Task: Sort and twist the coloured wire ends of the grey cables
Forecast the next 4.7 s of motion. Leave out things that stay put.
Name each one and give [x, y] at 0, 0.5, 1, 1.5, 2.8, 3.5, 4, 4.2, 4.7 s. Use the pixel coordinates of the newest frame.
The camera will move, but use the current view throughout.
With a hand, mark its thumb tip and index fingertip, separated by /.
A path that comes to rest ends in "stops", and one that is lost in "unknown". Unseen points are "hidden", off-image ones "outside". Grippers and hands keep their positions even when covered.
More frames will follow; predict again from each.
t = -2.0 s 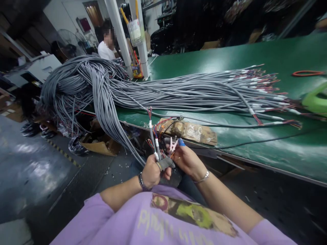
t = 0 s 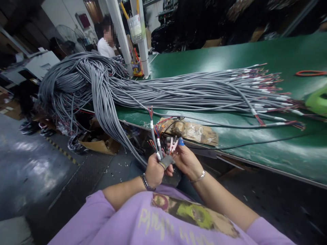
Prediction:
bunch of grey cables with coloured wire ends: [159, 154] [156, 156] [155, 153] [156, 154] [152, 166] [162, 176] [156, 181] [153, 173] [157, 170]
left hand: [173, 155]/[169, 161] [170, 157]/[165, 162] [174, 152]/[164, 157] [174, 154]/[164, 159] [163, 168]/[161, 169] [176, 185]/[172, 181] [172, 189]/[171, 183] [167, 176]/[170, 168] [173, 174]/[167, 178]
right hand: [177, 136]/[169, 142] [179, 137]/[170, 142] [179, 139]/[173, 147] [180, 137]/[171, 142] [174, 172]/[173, 173] [176, 175]/[174, 169] [174, 179]/[176, 178] [166, 181]/[168, 181] [169, 169]/[171, 168]

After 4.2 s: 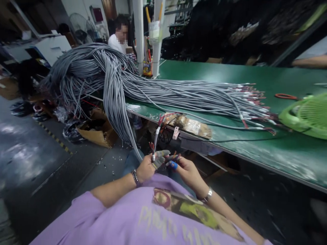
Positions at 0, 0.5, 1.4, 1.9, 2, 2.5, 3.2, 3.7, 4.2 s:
bunch of grey cables with coloured wire ends: [154, 157] [157, 156] [153, 145] [152, 145] [152, 145] [155, 147] [156, 148] [154, 148] [151, 146]
left hand: [167, 158]/[169, 155] [171, 160]/[164, 164] [168, 146]/[162, 155] [169, 146]/[160, 151] [169, 147]/[160, 152] [172, 151]/[162, 155] [172, 153]/[163, 158] [170, 150]/[162, 156] [167, 146]/[161, 152]
right hand: [166, 162]/[167, 164] [169, 154]/[169, 155] [166, 145]/[168, 150] [168, 149]/[169, 154] [168, 147]/[166, 149] [164, 146]/[165, 150] stops

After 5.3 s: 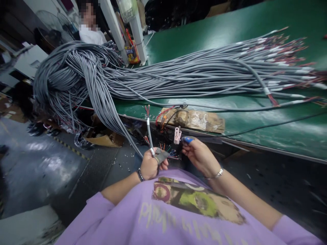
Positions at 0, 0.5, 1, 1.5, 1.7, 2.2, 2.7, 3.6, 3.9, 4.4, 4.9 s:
bunch of grey cables with coloured wire ends: [153, 152] [159, 145] [163, 145] [161, 147] [161, 149] [160, 146] [159, 149] [159, 148] [160, 148] [158, 150] [156, 150]
left hand: [171, 150]/[164, 156] [177, 149]/[171, 153] [180, 151]/[173, 152] [179, 154]/[170, 156] [181, 152]/[172, 157] [179, 147]/[170, 153] [178, 150]/[170, 156] [177, 147]/[169, 152] [178, 147]/[169, 153] [177, 149]/[169, 156] [173, 148]/[167, 154]
right hand: [181, 138]/[186, 143] [180, 129]/[179, 140] [178, 128]/[172, 134] [181, 126]/[171, 133] [178, 129]/[172, 135] [177, 126]/[171, 133] [180, 128]/[171, 134] [180, 130]/[175, 134] [179, 129]/[175, 133] [179, 140]/[175, 144] [171, 147]/[173, 148]

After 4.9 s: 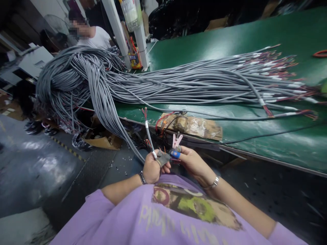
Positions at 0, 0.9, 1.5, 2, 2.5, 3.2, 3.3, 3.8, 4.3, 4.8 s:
right hand: [170, 153]/[172, 153] [180, 140]/[176, 148] [175, 135]/[171, 141] [181, 133]/[172, 140] [180, 135]/[170, 141] [181, 134]/[172, 139] [182, 134]/[172, 138] [179, 136]/[171, 139] [176, 134]/[172, 138] [174, 153]/[173, 156]

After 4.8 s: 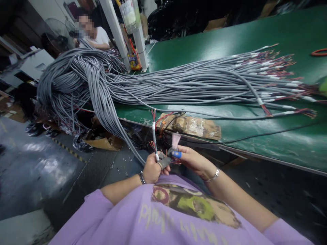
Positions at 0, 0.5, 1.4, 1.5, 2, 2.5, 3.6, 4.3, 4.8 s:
left hand: [174, 157]/[165, 162] [171, 154]/[166, 160] [166, 152]/[162, 156] [167, 153]/[163, 157] [176, 161]/[170, 163] [170, 154]/[165, 159] [168, 154]/[163, 159] [168, 153]/[163, 158] [170, 156]/[165, 161]
right hand: [173, 153]/[173, 156] [174, 157]/[172, 154] [171, 153]/[174, 157] [170, 151]/[172, 155] [163, 158]/[169, 159] [167, 150]/[171, 157] [173, 151]/[174, 157] [169, 153]/[171, 156] [164, 153]/[167, 155]

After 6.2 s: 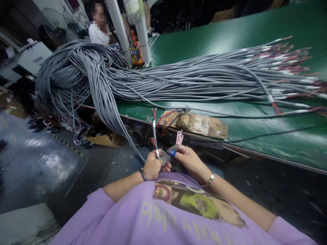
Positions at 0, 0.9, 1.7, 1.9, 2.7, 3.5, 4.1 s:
bunch of grey cables with coloured wire ends: [157, 153] [163, 148] [163, 149] [162, 151] [161, 150] [160, 149] [157, 151]
left hand: [174, 154]/[166, 158] [179, 152]/[172, 155] [181, 155]/[174, 157] [181, 156]/[173, 159] [178, 151]/[171, 155] [178, 150]/[170, 154] [176, 151]/[168, 155]
right hand: [167, 151]/[171, 154] [183, 133]/[179, 144] [184, 129]/[173, 137] [181, 131]/[173, 137] [183, 129]/[173, 138] [180, 132]/[174, 137] [182, 133]/[175, 137]

